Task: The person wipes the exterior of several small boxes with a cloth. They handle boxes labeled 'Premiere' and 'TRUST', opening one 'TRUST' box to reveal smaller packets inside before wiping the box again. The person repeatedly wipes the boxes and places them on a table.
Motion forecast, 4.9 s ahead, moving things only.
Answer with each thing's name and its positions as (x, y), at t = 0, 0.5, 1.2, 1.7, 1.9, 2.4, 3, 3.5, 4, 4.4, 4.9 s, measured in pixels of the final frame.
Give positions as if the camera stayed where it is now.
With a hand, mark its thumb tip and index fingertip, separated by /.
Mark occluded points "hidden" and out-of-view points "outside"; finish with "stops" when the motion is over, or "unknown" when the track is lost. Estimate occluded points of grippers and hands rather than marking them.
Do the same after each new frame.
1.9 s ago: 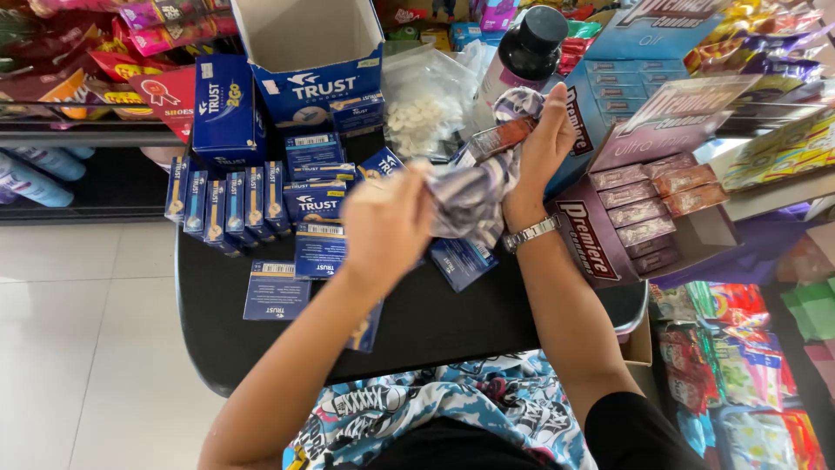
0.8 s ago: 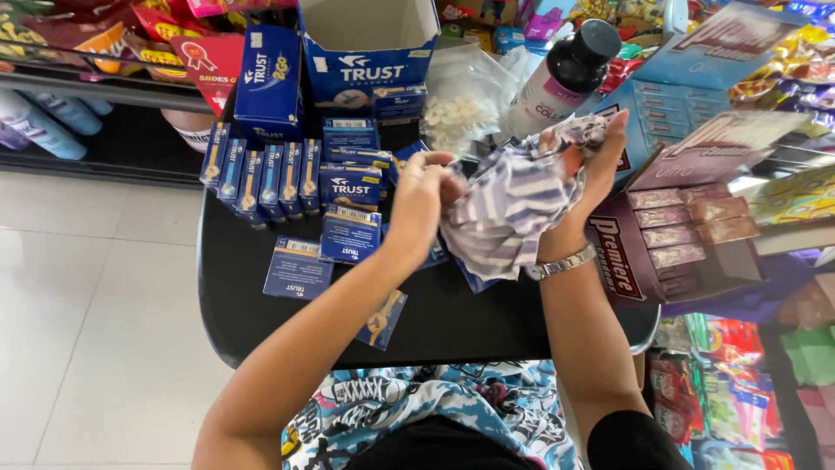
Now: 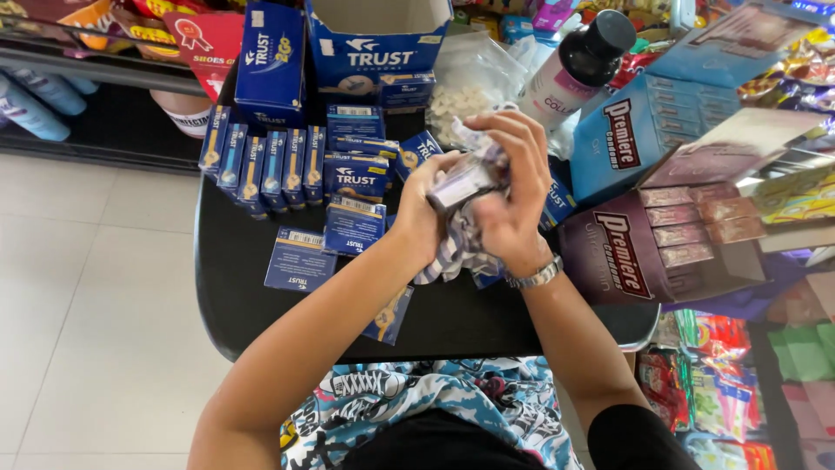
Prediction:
striped cloth: (463, 235) (456, 219) (461, 201) (479, 181) (455, 245) (481, 227) (465, 190) (485, 214) (499, 216) (478, 198) (454, 138)
small orange Premiere box: (463, 185) hidden hidden hidden hidden (473, 168) (442, 134) (462, 181) (502, 186) hidden hidden
left hand: (451, 154)/(470, 157) (435, 151)/(456, 153) (412, 125)/(460, 129) (405, 131)/(463, 115) (435, 140)/(461, 116) (519, 180)/(501, 163) (437, 116)/(451, 115) (486, 195)/(484, 173) (499, 206)/(473, 145) (479, 177)/(401, 83) (410, 139)/(479, 128)
right hand: (474, 192)/(484, 136) (455, 170)/(443, 167) (442, 193)/(416, 161) (438, 189)/(430, 123) (458, 162)/(442, 106) (525, 135)/(526, 120) (510, 126)/(512, 109) (506, 164)/(492, 150) (564, 139)/(545, 131) (493, 150)/(501, 162) (433, 198)/(445, 166)

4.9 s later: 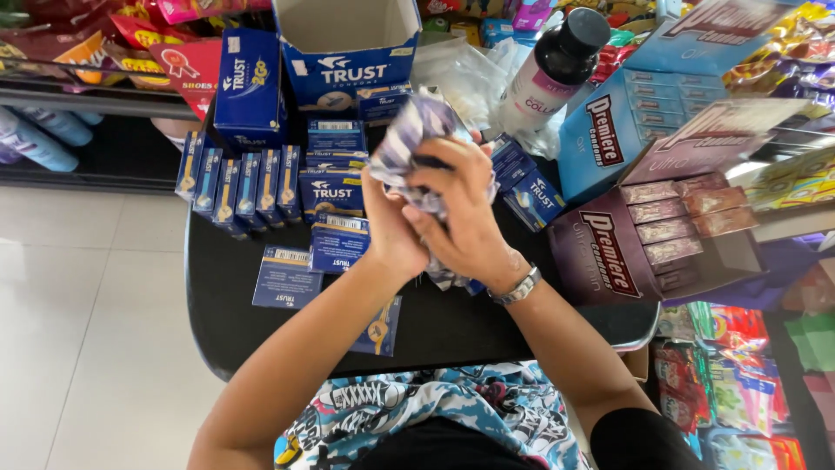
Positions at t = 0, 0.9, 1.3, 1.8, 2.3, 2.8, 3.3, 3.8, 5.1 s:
striped cloth: (420, 150) (464, 216) (460, 146) (474, 222) (453, 166) (467, 208) (466, 223) (441, 200) (466, 254)
small orange Premiere box: hidden (455, 197) (451, 196) (446, 193) (409, 157) (446, 178) (448, 179) (428, 180) (465, 162)
left hand: (381, 153)/(449, 136) (423, 172)/(467, 169) (436, 188)/(460, 161) (454, 182)/(476, 170) (421, 162)/(449, 143) (433, 185)/(472, 136) (432, 191)/(469, 142) (422, 186)/(450, 128) (501, 212)/(425, 111)
right hand: (405, 211)/(413, 179) (519, 179)/(471, 156) (430, 255)/(396, 206) (467, 184)/(475, 136) (447, 174)/(448, 120) (489, 164)/(479, 85) (492, 164)/(478, 83) (460, 195)/(440, 117) (524, 166)/(450, 153)

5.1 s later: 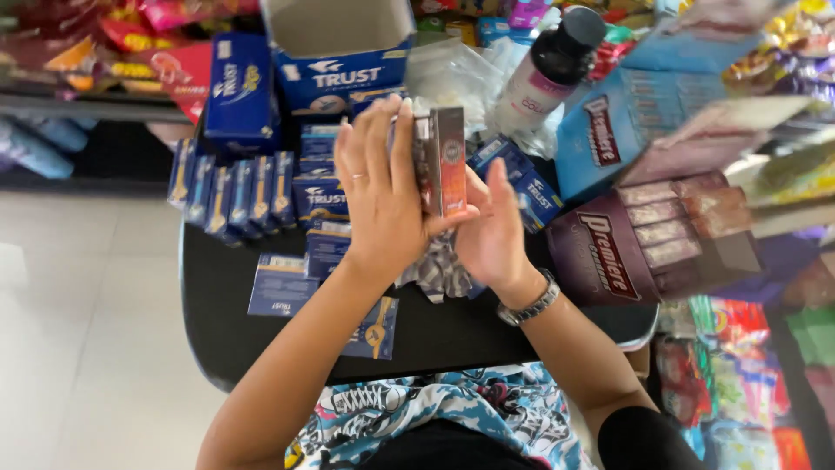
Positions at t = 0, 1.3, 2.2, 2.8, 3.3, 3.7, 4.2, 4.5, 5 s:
small orange Premiere box: (441, 161) (534, 314) (653, 365) (802, 281) (718, 234) (691, 241) (627, 189) (611, 185) (609, 187)
small orange Premiere box: (715, 202) (715, 202) (715, 202) (653, 293) (679, 239) (631, 226) (580, 187) (574, 185) (580, 192)
small orange Premiere box: (723, 223) (723, 223) (723, 223) (643, 315) (666, 279) (618, 253) (555, 222) (553, 221) (558, 228)
purple Premiere display box: (652, 235) (660, 253) (605, 308) stops
small purple Premiere box: hidden hidden hidden hidden hidden hidden (666, 282) (654, 296) (642, 354)
left hand: (481, 211)/(397, 108) (520, 327)/(521, 301) (631, 372)/(626, 341) (799, 290)/(782, 235) (682, 260)/(673, 239) (666, 320)/(652, 212) (608, 259)/(590, 187) (597, 257)/(574, 192) (600, 263)/(570, 194)
right hand: (504, 162)/(429, 149) (626, 320)/(698, 288) (732, 345)/(788, 314) (703, 364)/(736, 315) (725, 354)/(787, 289) (679, 319)/(742, 258) (666, 299)/(685, 265) (645, 309)/(660, 281) (645, 369)/(646, 350)

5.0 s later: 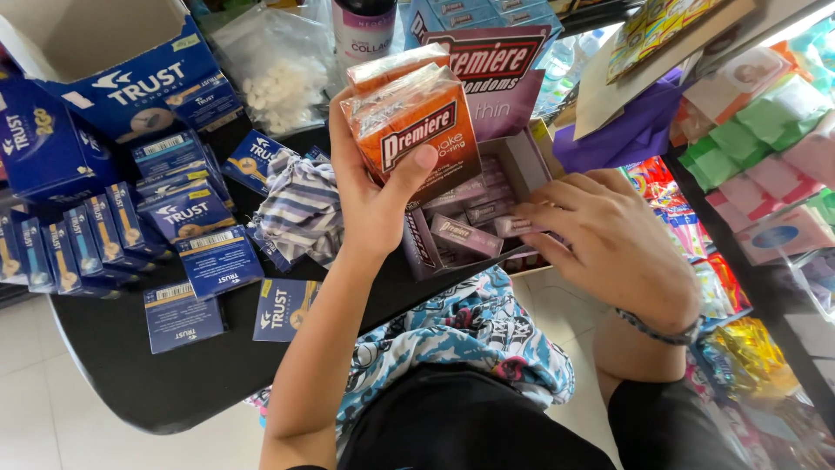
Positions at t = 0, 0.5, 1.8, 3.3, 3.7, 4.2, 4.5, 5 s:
small orange Premiere box: (398, 68) (419, 74) (528, 107) (493, 120) stops
small orange Premiere box: (407, 93) (426, 101) (555, 129) (506, 135) (499, 149) stops
small orange Premiere box: (420, 141) (441, 146) (584, 152) (513, 157) (574, 138) (558, 151) (533, 167) (510, 165)
left hand: (427, 149)/(382, 94) (449, 165)/(400, 96) (486, 248)/(481, 187) (467, 227)/(467, 143) (468, 232)/(479, 132) (470, 230)/(496, 158) (472, 233)/(473, 146) (468, 231)/(467, 146)
right hand: (527, 238)/(524, 220) (540, 241)/(529, 218) (569, 180)/(568, 79) (502, 186)/(498, 100) (550, 165)/(581, 110) (557, 168)/(583, 132) (557, 173)/(587, 153) (524, 178)/(521, 157)

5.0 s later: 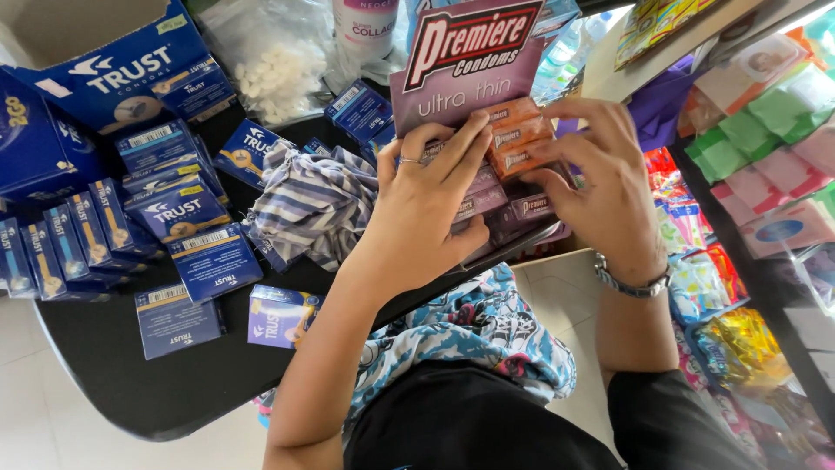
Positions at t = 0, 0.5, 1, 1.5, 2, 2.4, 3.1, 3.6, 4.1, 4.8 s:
purple Premiere display box: (493, 176) (491, 167) (495, 163) (496, 174) (482, 171) (479, 177) (478, 174) (472, 175) (462, 185) (513, 182)
small purple Premiere box: (535, 206) (535, 206) (535, 206) (546, 210) (529, 173) (531, 182) (543, 177) stops
left hand: (480, 227)/(482, 136) (478, 224)/(477, 106) (474, 226)/(486, 107) (473, 222)/(485, 123) (460, 222)/(472, 126) (481, 229)/(467, 122) (412, 131)/(345, 87) (486, 180)/(400, 94) (471, 162)/(384, 91) (464, 117)/(437, 78)
right hand: (540, 172)/(539, 150) (526, 183)/(502, 96) (525, 175)/(514, 96) (544, 229)/(541, 186) (534, 193)/(533, 174) (531, 208)/(546, 187) (524, 210)/(548, 127) (517, 203)/(509, 100) (528, 218)/(566, 114) (501, 245)/(554, 191)

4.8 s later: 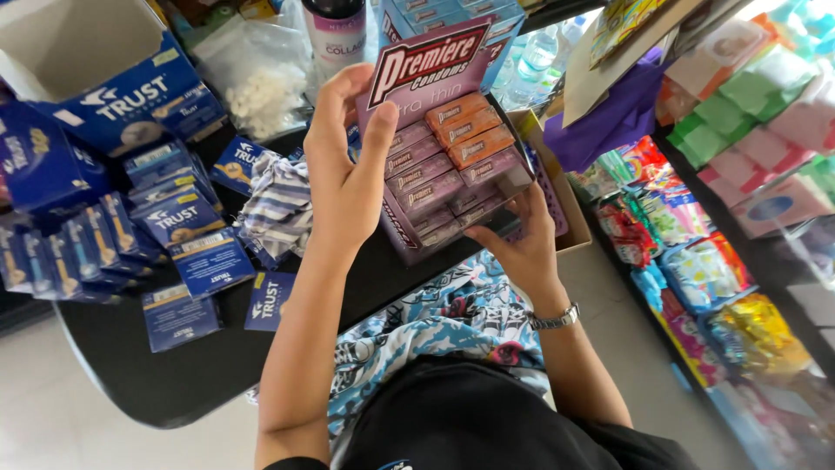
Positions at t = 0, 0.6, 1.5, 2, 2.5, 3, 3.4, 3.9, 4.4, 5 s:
striped cloth: (277, 209) (277, 209) (288, 197) (298, 205) (304, 201) (303, 195) (301, 190) (297, 195) (278, 216) (214, 228)
purple Premiere display box: (450, 163) (452, 167) (482, 149) outside outside outside outside outside outside outside
small blue TRUST box: (330, 114) (330, 114) (330, 114) (330, 114) (330, 114) (330, 114) (330, 114) (330, 114) (330, 114) (289, 119)
left hand: (388, 106)/(368, 77) (387, 159)/(321, 76) (296, 201)/(274, 159) (302, 208)/(279, 170) (308, 205)/(287, 169) (310, 206)/(289, 168) (313, 210)/(290, 170) (314, 218)/(300, 189) (297, 211)/(281, 178) (251, 171)/(221, 155)
right hand: (469, 231)/(511, 175) (477, 239)/(549, 178) (464, 225)/(608, 176) (494, 41)/outside (431, 2)/outside (405, 29)/outside (408, 55)/outside (407, 84)/(524, 6) (329, 166)/(304, 115) (253, 121)/(266, 97)

